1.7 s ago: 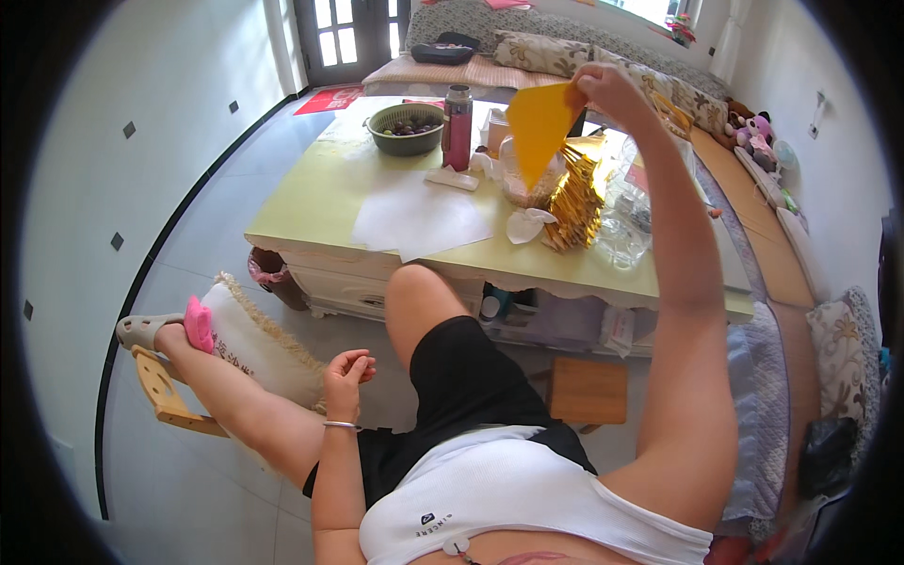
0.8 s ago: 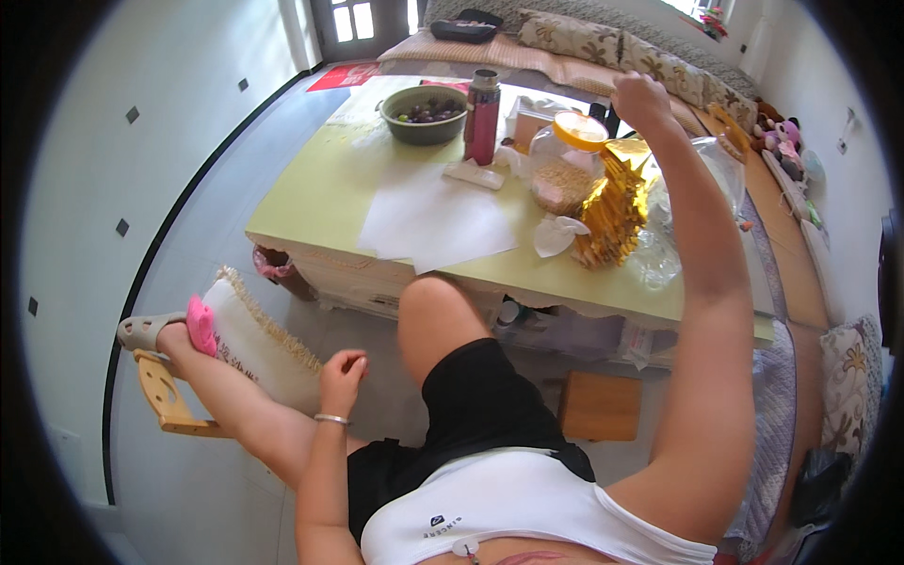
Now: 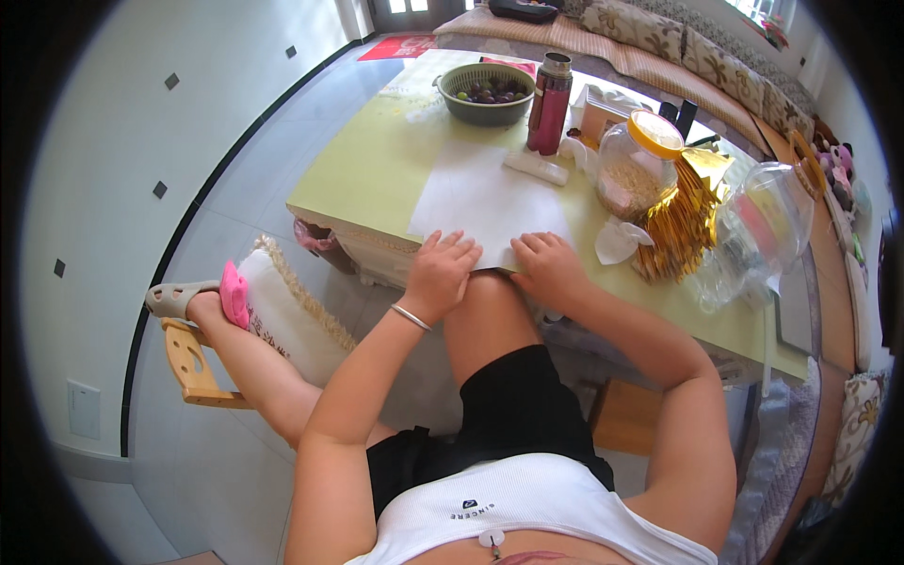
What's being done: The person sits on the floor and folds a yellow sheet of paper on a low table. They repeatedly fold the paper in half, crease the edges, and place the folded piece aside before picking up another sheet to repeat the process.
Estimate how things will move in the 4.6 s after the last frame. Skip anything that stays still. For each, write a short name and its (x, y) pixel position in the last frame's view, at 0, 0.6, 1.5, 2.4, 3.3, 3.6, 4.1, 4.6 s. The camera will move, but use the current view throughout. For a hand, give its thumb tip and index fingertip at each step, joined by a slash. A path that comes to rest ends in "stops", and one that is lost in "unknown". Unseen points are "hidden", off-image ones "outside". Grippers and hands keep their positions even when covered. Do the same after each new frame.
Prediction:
small white tube: (537, 168) (527, 170) (492, 157) stops
left hand: (466, 268)/(477, 246) (456, 267)/(463, 256) (453, 235)/(455, 231) (455, 219)/(439, 199) (476, 234)/(489, 212) (490, 263)/(497, 217) (441, 224)/(431, 196) (436, 195)/(433, 191)
right hand: (516, 280)/(513, 241) (546, 184)/(537, 161) (532, 187)/(520, 184) (542, 207)/(555, 212) (542, 207)/(554, 207) (516, 224)/(523, 192) (538, 221)/(541, 199) (536, 201)/(541, 182)

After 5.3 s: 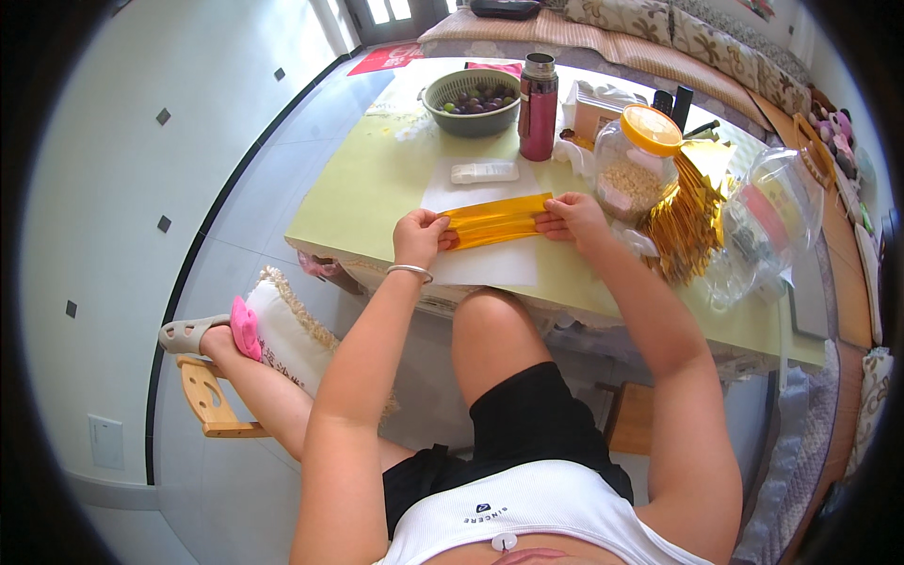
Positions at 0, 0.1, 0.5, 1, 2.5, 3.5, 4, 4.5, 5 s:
gold foil sheet with white back: (494, 220) (494, 222) (496, 230) (499, 233) (493, 240) (465, 267) (483, 221) (497, 259) (501, 256)
stack of white-backed paper sheets: (483, 251) (483, 251) (483, 251) (483, 251) (483, 251) (478, 239) (478, 254) (464, 214) (464, 214)
small white tube: (484, 172) (484, 172) (484, 172) (484, 172) (484, 172) (533, 177) stops
left hand: (446, 216)/(443, 221) (448, 219)/(445, 223) (452, 235)/(445, 241) (454, 247)/(443, 247) (487, 274)/(457, 239) (467, 267)/(451, 242) (485, 254)/(490, 232) (473, 300)/(473, 293) (474, 276)/(469, 272)
right hand: (546, 200)/(545, 207) (546, 201)/(545, 208) (550, 218)/(553, 224) (551, 220)/(554, 227) (526, 272)/(531, 235) (520, 250)/(513, 218) (532, 304)/(527, 285) (520, 294)/(523, 287) (535, 261)/(540, 256)

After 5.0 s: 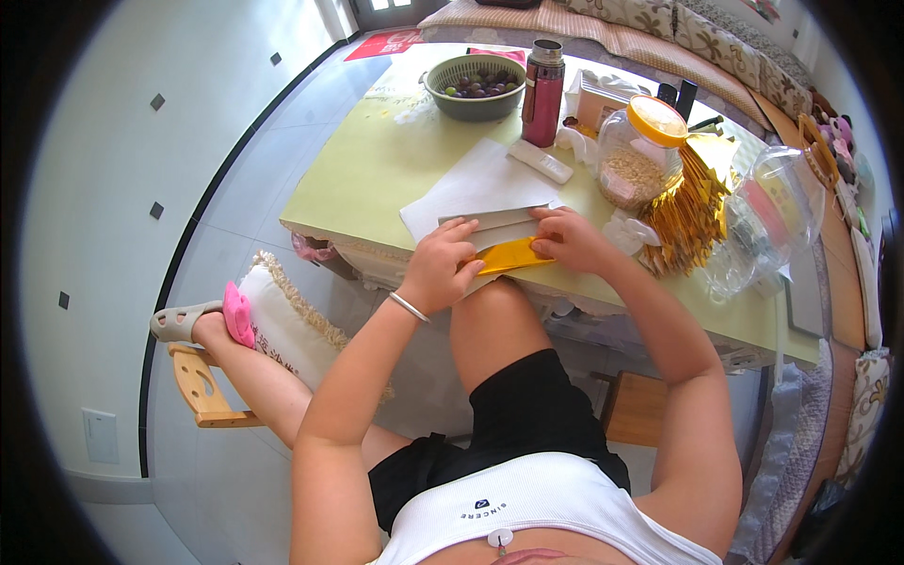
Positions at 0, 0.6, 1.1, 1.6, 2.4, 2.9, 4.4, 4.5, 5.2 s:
gold foil sheet with white back: (503, 242) (502, 229) (498, 228) (497, 224) (488, 238) (476, 230) (479, 232) (477, 237) (485, 232)
left hand: (475, 260)/(470, 257) (483, 241)/(472, 220) (521, 280)/(500, 230) (522, 282)/(511, 235) (452, 253)/(437, 205) (507, 260)/(495, 259) (465, 263)/(459, 257) (448, 268)/(450, 254) (467, 240)/(459, 213)
right hand: (536, 248)/(541, 242) (530, 213)/(543, 213) (529, 214)/(544, 212) (534, 213)/(545, 189) (532, 297)/(524, 262) (521, 245)/(522, 238) (499, 306)/(487, 260) (505, 304)/(488, 265) (494, 252)/(506, 252)

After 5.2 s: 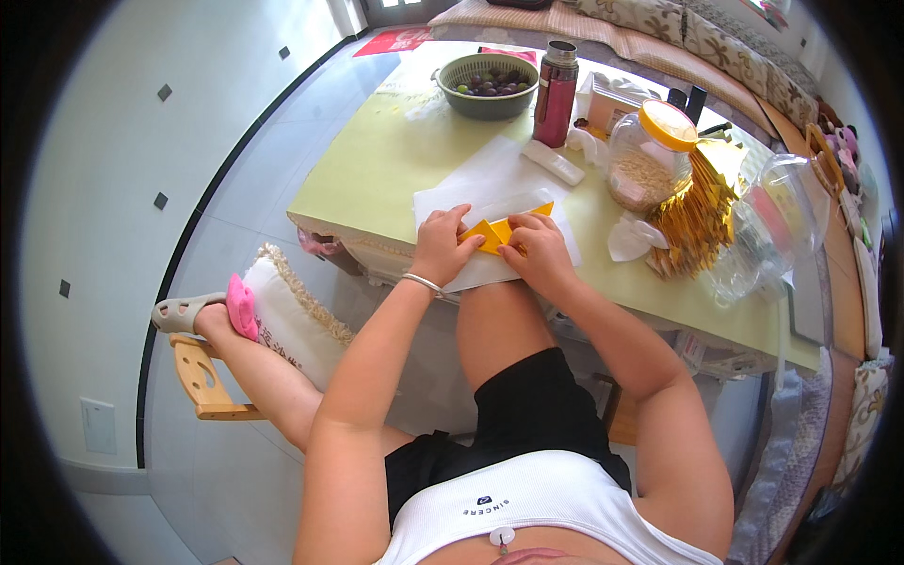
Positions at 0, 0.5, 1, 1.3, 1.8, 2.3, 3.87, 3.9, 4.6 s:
gold foil sheet with white back: (494, 230) (496, 232) (496, 232) (501, 234) (511, 238) (507, 240) (505, 255) (503, 256) (452, 298)
left hand: (477, 238)/(469, 210) (481, 234)/(471, 204) (471, 252)/(468, 243) (484, 241)/(475, 231) (486, 235)/(487, 230) (505, 277)/(510, 242) (467, 261)/(473, 245) (466, 260)/(472, 247) (408, 323)/(404, 317)
right hand: (503, 249)/(515, 250) (506, 250)/(501, 232) (503, 249)/(494, 228) (520, 235)/(502, 194) (529, 226)/(505, 210) (530, 242)/(520, 209) (537, 271)/(532, 234) (537, 273)/(532, 236) (504, 301)/(498, 293)

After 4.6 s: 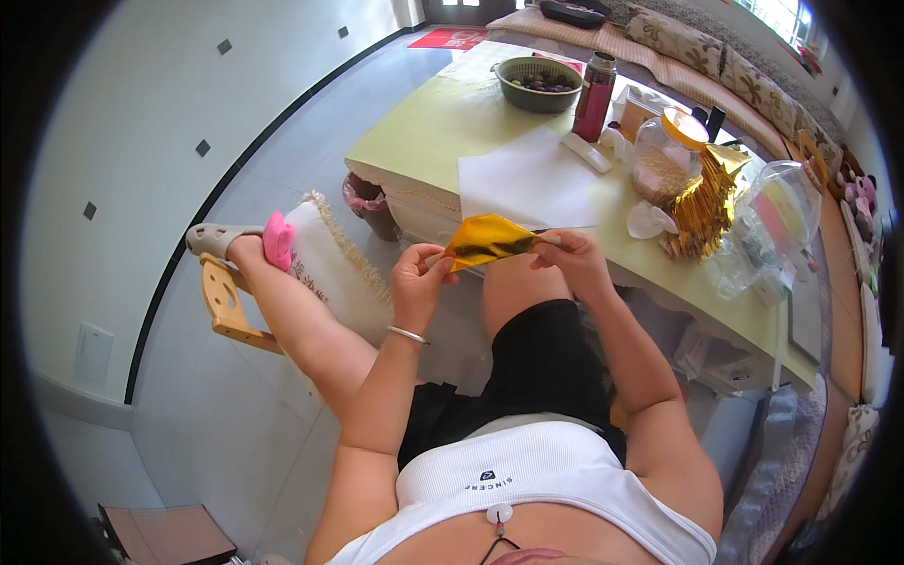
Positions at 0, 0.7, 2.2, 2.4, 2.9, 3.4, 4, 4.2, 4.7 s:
gold foil sheet with white back: (490, 240) (441, 272) (443, 296) (443, 296) (456, 289) (554, 215) (725, 141) (728, 150) hidden
left hand: (447, 258)/(445, 252) (389, 303)/(389, 302) (403, 328)/(405, 323) (404, 329)/(407, 325) (419, 322)/(422, 321) (482, 314)/(481, 291) (486, 332)/(486, 319) (476, 330)/(477, 318) (455, 264)/(452, 246)
right hand: (535, 249)/(530, 243) (496, 270)/(491, 258) (493, 285)/(489, 285) (494, 282)/(490, 283) (501, 270)/(501, 272) (618, 198)/(612, 192) (753, 110)/(752, 108) (749, 120)/(749, 117) (721, 133)/(718, 128)

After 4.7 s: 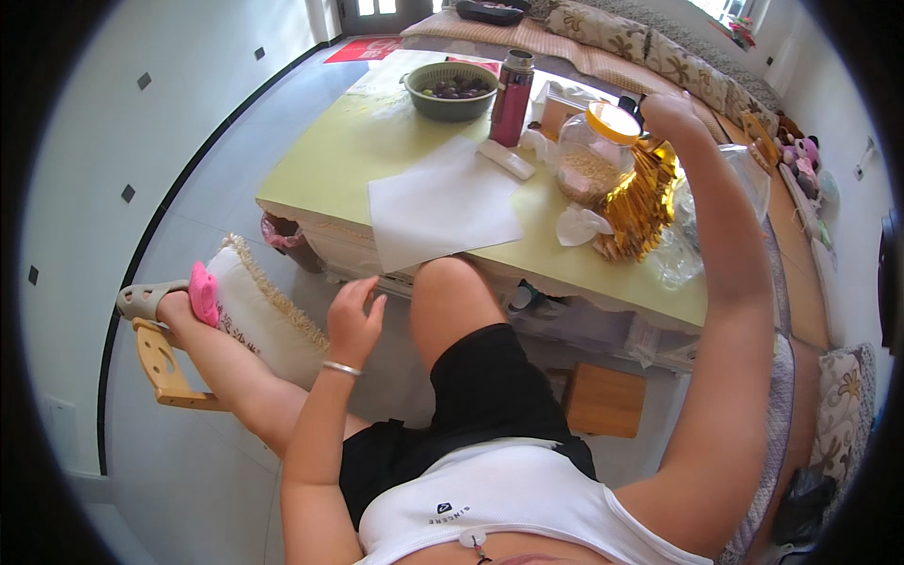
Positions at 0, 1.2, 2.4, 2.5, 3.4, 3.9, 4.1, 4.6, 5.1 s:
gold foil sheet with white back: (444, 206) (453, 193) (459, 203) (460, 202) (470, 209) (463, 197) (463, 204) (470, 201) (469, 198)
stack of white-backed paper sheets: (442, 208) (451, 195) (457, 207) (458, 206) (468, 232) stops
small white tube: (506, 160) (506, 160) (501, 154) (498, 149) (482, 163) stops
left hand: (381, 301)/(375, 282) (418, 256)/(422, 247) (400, 232)/(408, 190) (403, 236)/(407, 191) (418, 216)/(412, 220) (421, 196)/(419, 204) (412, 189)/(415, 205) (421, 201)/(423, 214) (423, 214)/(422, 215)
right hand: (655, 123)/(651, 118) (467, 260)/(458, 232) (511, 164)/(509, 153) (509, 163)/(506, 147) (512, 219)/(506, 208) (511, 207)/(516, 211) (509, 211)/(516, 215) (515, 205)/(520, 214) (522, 185)/(522, 181)

